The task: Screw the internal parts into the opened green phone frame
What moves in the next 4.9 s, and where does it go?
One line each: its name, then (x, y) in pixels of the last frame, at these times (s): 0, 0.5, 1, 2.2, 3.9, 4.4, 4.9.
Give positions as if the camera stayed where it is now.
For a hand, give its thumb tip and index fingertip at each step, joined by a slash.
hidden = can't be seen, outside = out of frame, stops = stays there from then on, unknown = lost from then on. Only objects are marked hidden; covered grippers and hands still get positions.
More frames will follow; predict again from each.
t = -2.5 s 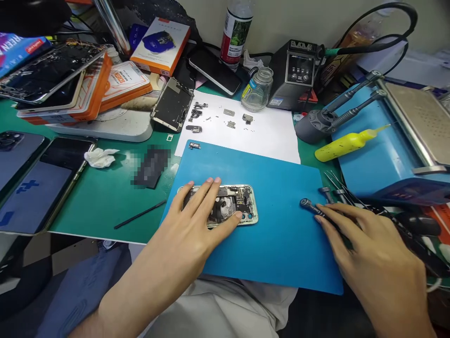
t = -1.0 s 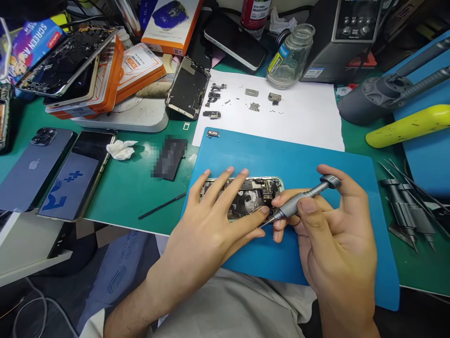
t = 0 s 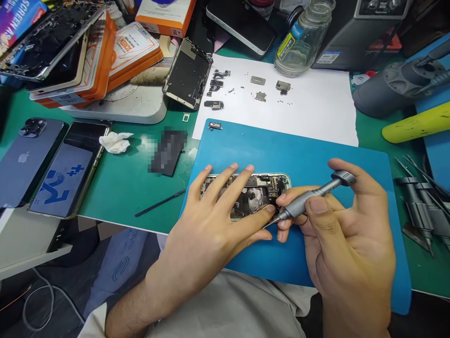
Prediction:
gray precision screwdriver: (309, 199) (310, 199) (309, 198) hidden hidden hidden (340, 212)
left hand: (261, 226)/(272, 207) (261, 227)/(273, 207) (262, 230)/(272, 207) (265, 225)/(272, 207) (255, 219)/(273, 208) (256, 220)/(272, 209) (256, 229)/(276, 216)

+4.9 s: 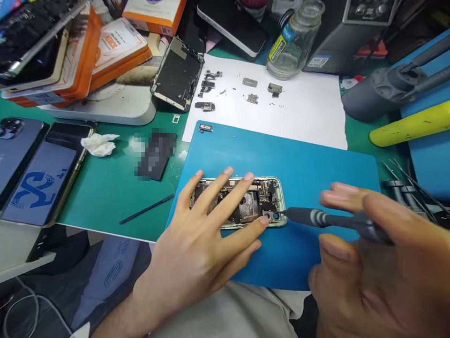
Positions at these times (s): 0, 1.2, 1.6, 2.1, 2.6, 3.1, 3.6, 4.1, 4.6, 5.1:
gray precision screwdriver: (329, 220) outside (344, 96) (420, 144) (335, 194) (321, 189) (318, 188) (318, 189) (334, 196) (309, 196)
left hand: (247, 235)/(267, 220) (229, 216)/(245, 195) (233, 212)/(250, 192) (261, 219)/(282, 202) (274, 220)/(276, 214) (268, 216)/(284, 207) (264, 215)/(283, 207) (266, 217)/(292, 207) (276, 242)/(291, 215) (271, 228)/(303, 221)
right hand: (310, 229)/(361, 211) outside (342, 85)/(333, 86) unknown

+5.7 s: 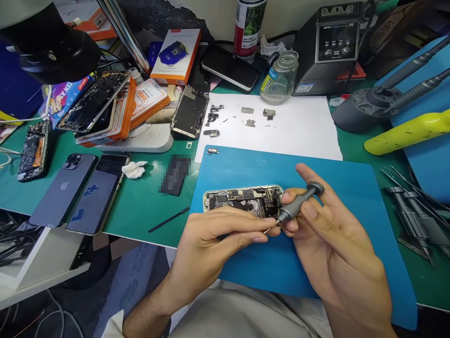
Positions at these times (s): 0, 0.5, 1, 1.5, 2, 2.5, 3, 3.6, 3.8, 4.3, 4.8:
gray precision screwdriver: (295, 207) (328, 202) (321, 206) (313, 211) (307, 209) (305, 209) (308, 209) (305, 209) (308, 209) (295, 203) (286, 204)
left hand: (269, 237)/(285, 221) (254, 226)/(263, 211) (249, 228)/(268, 225) (250, 232)/(269, 225) (250, 230)/(268, 229) (253, 232)/(269, 228) (255, 232)/(268, 226) (253, 231)/(267, 230) (252, 231)/(267, 230) (253, 231)/(266, 228) (253, 229)/(269, 227)
right hand: (302, 197)/(298, 164) (336, 191)/(333, 163) unknown

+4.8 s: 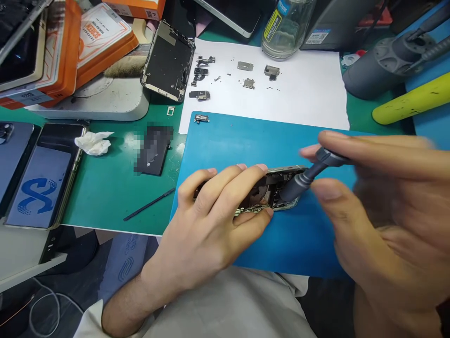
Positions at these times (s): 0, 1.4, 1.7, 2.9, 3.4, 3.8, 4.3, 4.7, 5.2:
gray precision screwdriver: (308, 177) hidden hidden (340, 69) (368, 142) (307, 187) (308, 184) stops
left hand: (253, 208)/(273, 205) (253, 211)/(273, 211) (252, 214)/(279, 213) (262, 214)/(292, 205) (274, 218)/(289, 202) (278, 219)/(275, 205) (274, 218)/(275, 205) (275, 220)/(273, 205) (278, 220)/(274, 207)

